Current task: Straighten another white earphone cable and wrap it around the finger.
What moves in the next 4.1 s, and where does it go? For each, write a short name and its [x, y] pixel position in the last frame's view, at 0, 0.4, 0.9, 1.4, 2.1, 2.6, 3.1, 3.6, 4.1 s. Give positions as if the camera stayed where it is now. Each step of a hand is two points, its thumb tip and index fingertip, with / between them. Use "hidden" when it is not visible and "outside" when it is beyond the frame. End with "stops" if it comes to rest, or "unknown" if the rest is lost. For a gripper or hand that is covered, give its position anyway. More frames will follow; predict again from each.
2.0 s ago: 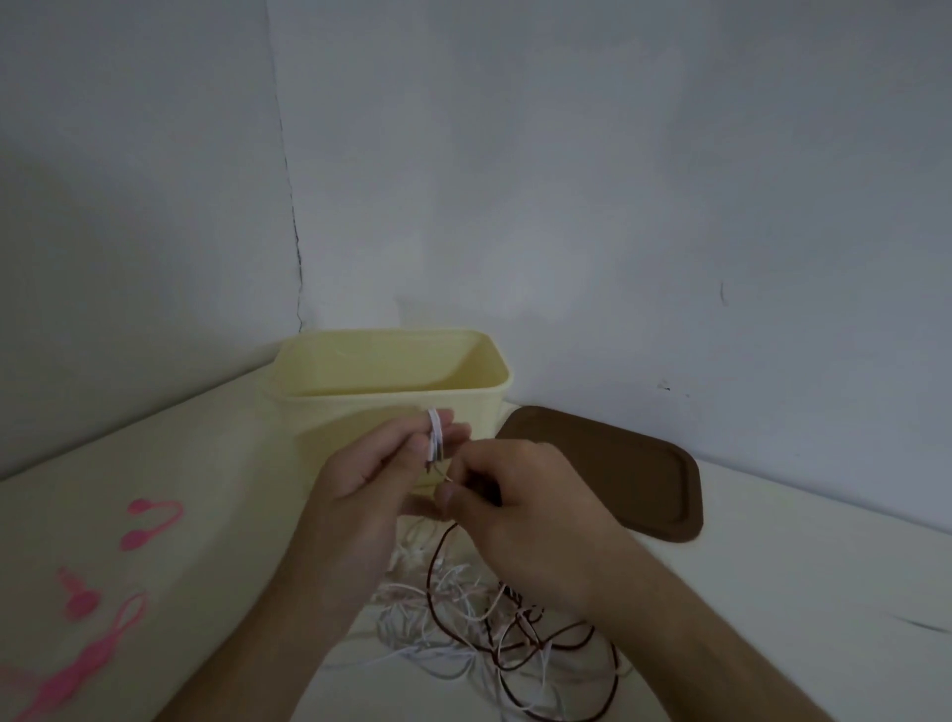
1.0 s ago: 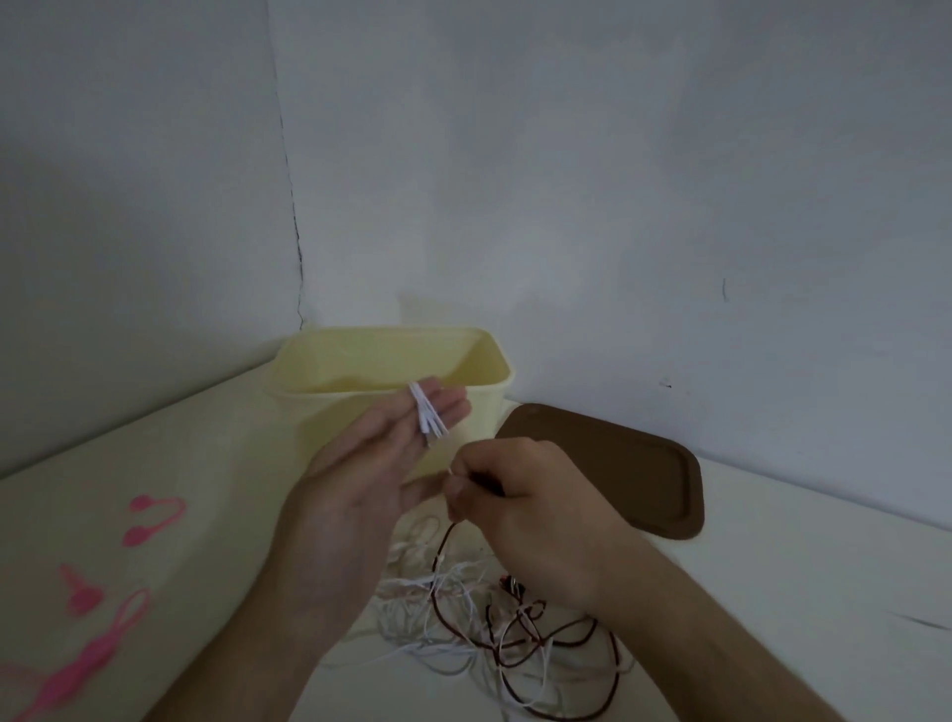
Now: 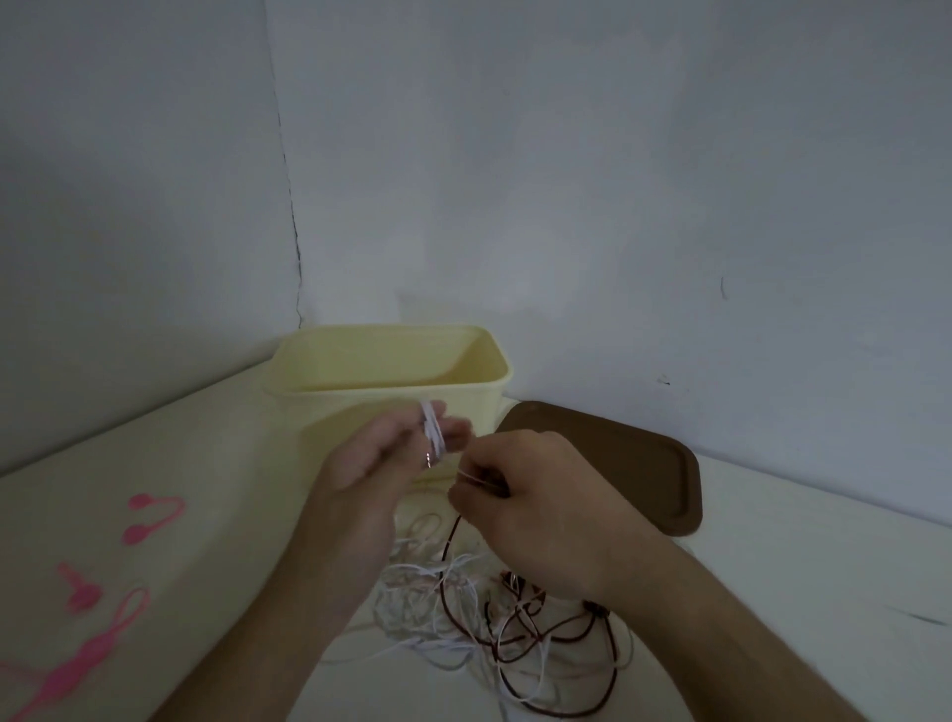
white earphones: [433, 432] [455, 471] [442, 420] [447, 447] [459, 471] [427, 413] [440, 457] [425, 456] [423, 416]
left hand: [427, 436]/[452, 412] [442, 465]/[477, 484] [439, 449]/[464, 408] [430, 446]/[447, 478] [451, 454]/[464, 496] [404, 429]/[443, 392] [436, 458]/[443, 487] [401, 434]/[437, 468] [422, 434]/[440, 398]
right hand: [462, 479]/[490, 517] [483, 441]/[495, 461] [451, 489]/[457, 508] [500, 440]/[490, 444] [468, 459]/[479, 491] [451, 490]/[455, 519] [478, 451]/[459, 445] [491, 443]/[471, 470] [457, 457]/[467, 475]

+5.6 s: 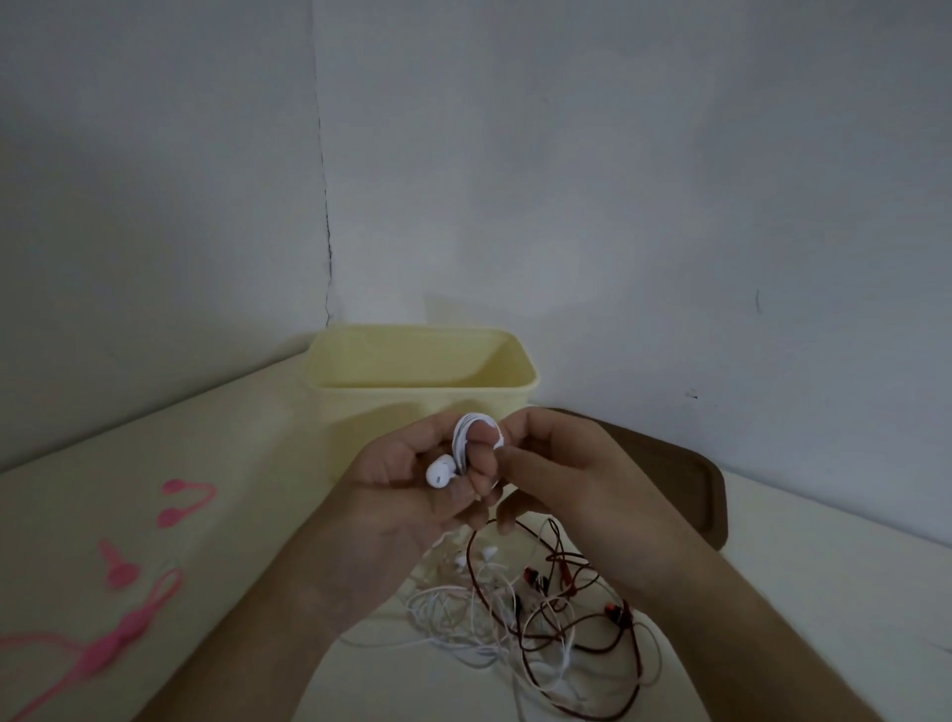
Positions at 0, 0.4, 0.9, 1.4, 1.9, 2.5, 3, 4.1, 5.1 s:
white earphones: [470, 445] [469, 456] [476, 472] [470, 489] [454, 468] [468, 473] [484, 483] [476, 480] hidden
left hand: [488, 485]/[495, 457] [470, 504]/[494, 467] [469, 536]/[496, 498] [452, 545]/[479, 515] [444, 519]/[460, 485] [467, 489]/[483, 476] [502, 484]/[499, 467] [471, 459]/[472, 447] unknown
right hand: [497, 454]/[487, 469] [499, 468]/[490, 463] [462, 510]/[492, 467] [460, 516]/[493, 491] [463, 499]/[475, 493] [484, 481]/[499, 476] [497, 495]/[509, 491] [502, 449]/[495, 466] [341, 436]/[300, 438]

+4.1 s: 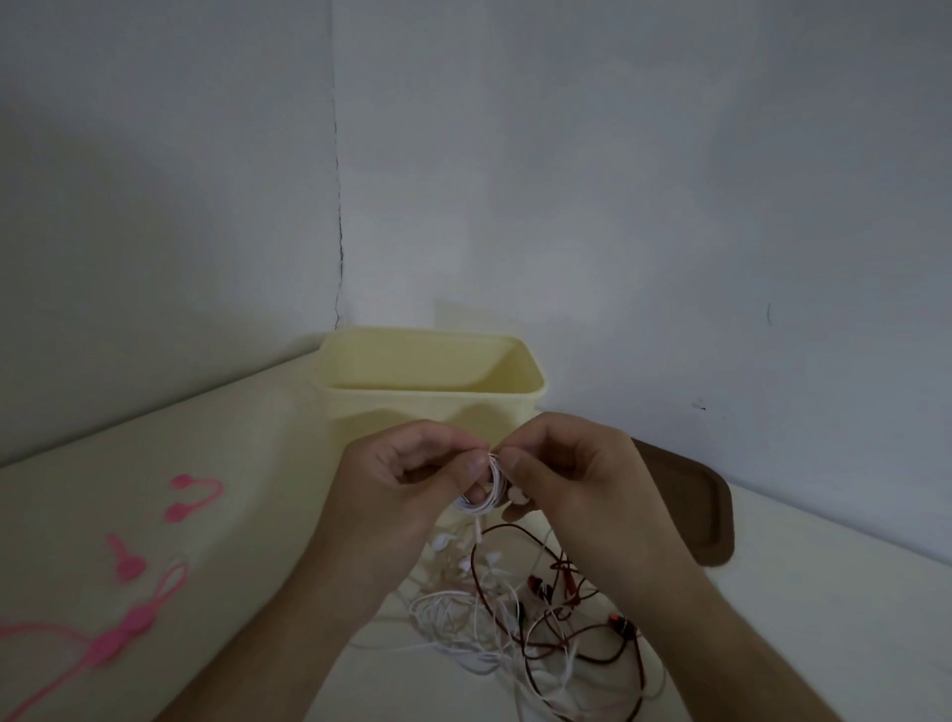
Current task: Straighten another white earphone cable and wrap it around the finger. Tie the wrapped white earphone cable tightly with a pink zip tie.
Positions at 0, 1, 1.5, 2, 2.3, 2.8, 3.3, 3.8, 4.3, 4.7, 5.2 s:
white earphones: [483, 485] hidden hidden hidden [473, 478] [464, 496] [490, 486] [487, 470] [469, 470] [505, 496] [506, 478]
pink cable tie with round ends: [195, 496] [195, 496] [262, 448] [367, 373] [483, 426] hidden hidden hidden [499, 482] [518, 463] [513, 459]
right hand: [510, 455]/[503, 472] [352, 438]/[311, 438] [198, 509]/[203, 492] [336, 352]/[333, 349] [494, 425]/[491, 452] [479, 465]/[499, 467] [489, 473]/[505, 493] [478, 473]/[495, 472] [529, 497]/[517, 486] [537, 436]/[519, 447] [519, 438]/[512, 452]

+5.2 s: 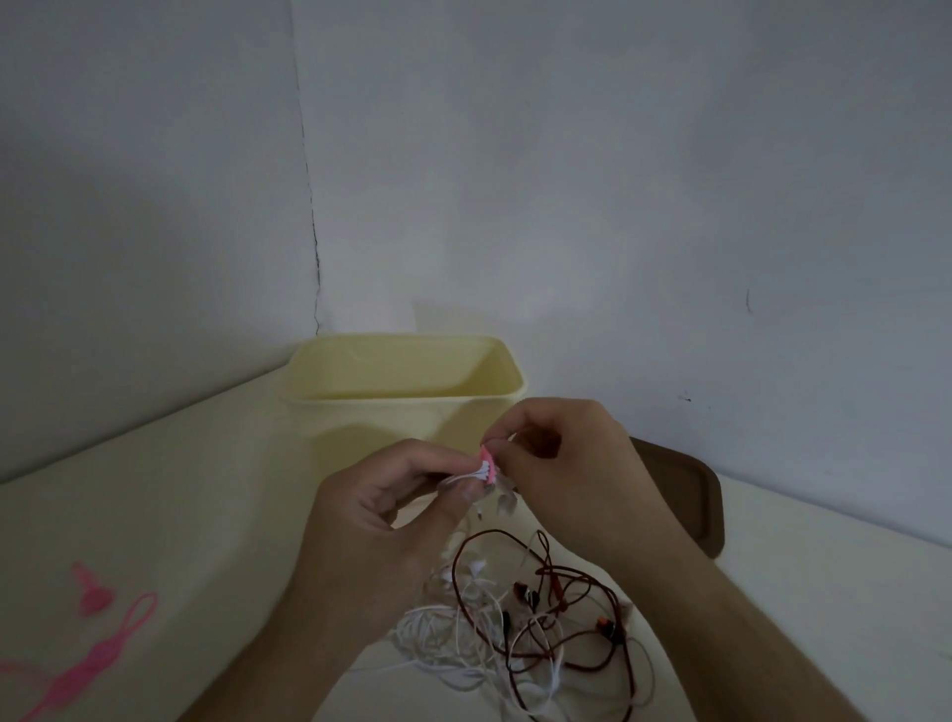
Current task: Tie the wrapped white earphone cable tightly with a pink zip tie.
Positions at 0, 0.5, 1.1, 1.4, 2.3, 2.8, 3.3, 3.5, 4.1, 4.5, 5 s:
white earphones: [479, 485] [469, 482] [453, 463] [441, 452] [446, 468] [455, 470] [445, 466] [448, 471] [452, 487] [468, 503] [459, 498]
pink cable tie with round ends: [488, 464] [471, 450] [468, 445] [459, 439] [468, 442] [469, 453] [470, 454] [474, 449] [460, 450] stops
left hand: [480, 483]/[479, 465] [468, 472]/[463, 458] [467, 465]/[461, 442] [459, 464]/[446, 439] [452, 468]/[446, 437] [455, 471]/[454, 434] [477, 498]/[454, 441] [481, 499]/[459, 449] [466, 466]/[457, 461] [470, 475]/[462, 473] [453, 465]/[450, 460]
right hand: [496, 442]/[488, 457] [472, 449]/[466, 460] [478, 438]/[469, 452] [444, 462]/[443, 452] [462, 456]/[454, 456] [473, 454]/[454, 455] [472, 455]/[459, 460] [469, 450]/[461, 462] [480, 432]/[458, 464] [477, 443]/[467, 470] [470, 459]/[463, 458]

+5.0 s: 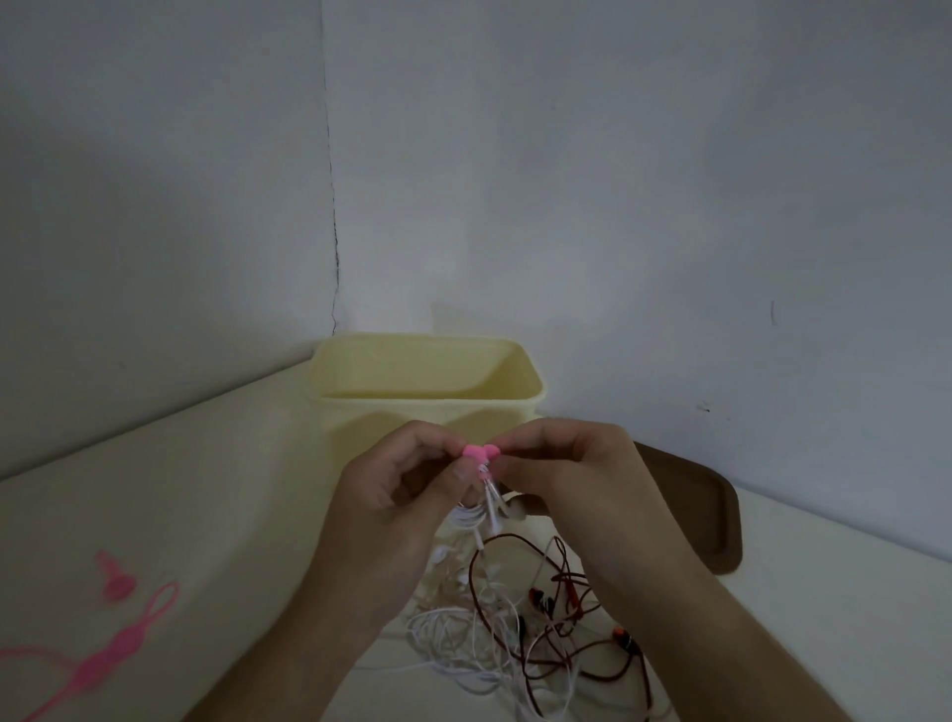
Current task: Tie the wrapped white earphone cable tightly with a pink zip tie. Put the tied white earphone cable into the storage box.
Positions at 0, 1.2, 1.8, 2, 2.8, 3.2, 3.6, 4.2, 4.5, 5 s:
white earphones: [480, 502] [481, 514] [481, 518] [489, 524] [482, 511] [477, 518] [494, 515] [530, 412] [411, 385] hidden
pink cable tie with round ends: [480, 454] [481, 452] [493, 461] [495, 463] [483, 457] [483, 464] [482, 457] [535, 374] [393, 360] hidden
left hand: [476, 468]/[472, 463] [483, 464]/[472, 463] [481, 471]/[480, 465] [488, 478]/[487, 468] [466, 455]/[497, 464] [474, 455]/[496, 462] [475, 475]/[508, 463] [385, 422]/[400, 423] [387, 432]/[398, 440] [397, 432]/[399, 390]
right hand: [492, 464]/[486, 462] [500, 449]/[480, 440] [508, 452]/[497, 457] [508, 451]/[498, 462] [507, 447]/[497, 454] [493, 446]/[493, 445] [490, 446]/[502, 447] [542, 385]/[545, 402] [409, 359]/[406, 368] [547, 397]/[506, 399]

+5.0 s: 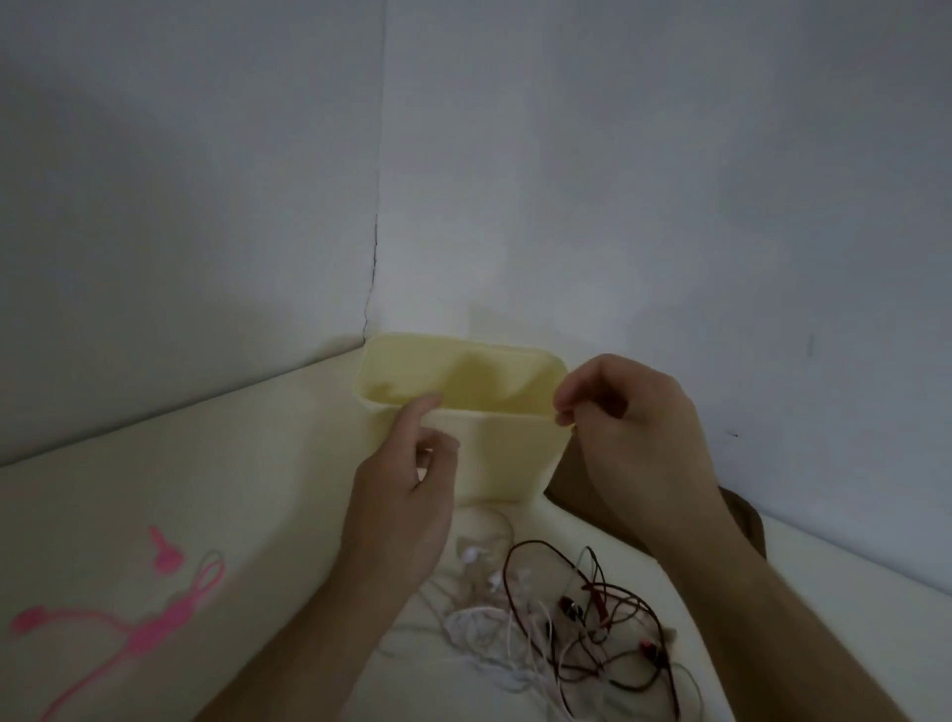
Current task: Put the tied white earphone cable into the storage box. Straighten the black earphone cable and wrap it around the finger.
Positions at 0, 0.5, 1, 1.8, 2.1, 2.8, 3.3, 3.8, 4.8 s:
black and red earphones: [589, 619] [612, 659] [670, 547] [661, 571] [632, 572] [608, 605] [658, 544] [613, 570] [638, 567]
tangle of white and pale pink earphones: [486, 618] [486, 618] [567, 673] [616, 659] [594, 641] [594, 641] [594, 641] [594, 641] [571, 625]
left hand: [446, 435]/[450, 394] [549, 556]/[551, 552] [583, 620]/[579, 625] [616, 469]/[637, 490] [557, 455]/[573, 486] [572, 470]/[554, 450] [567, 490]/[547, 516] [511, 424]/[519, 452] [567, 504]/[575, 503]
right hand: [596, 413]/[559, 412] [622, 626]/[596, 588] [719, 401]/[704, 424] [662, 416]/[634, 461] [638, 430]/[633, 482] [573, 536]/[552, 505] [769, 370]/[756, 385] [630, 487]/[633, 459] [609, 491]/[611, 459]

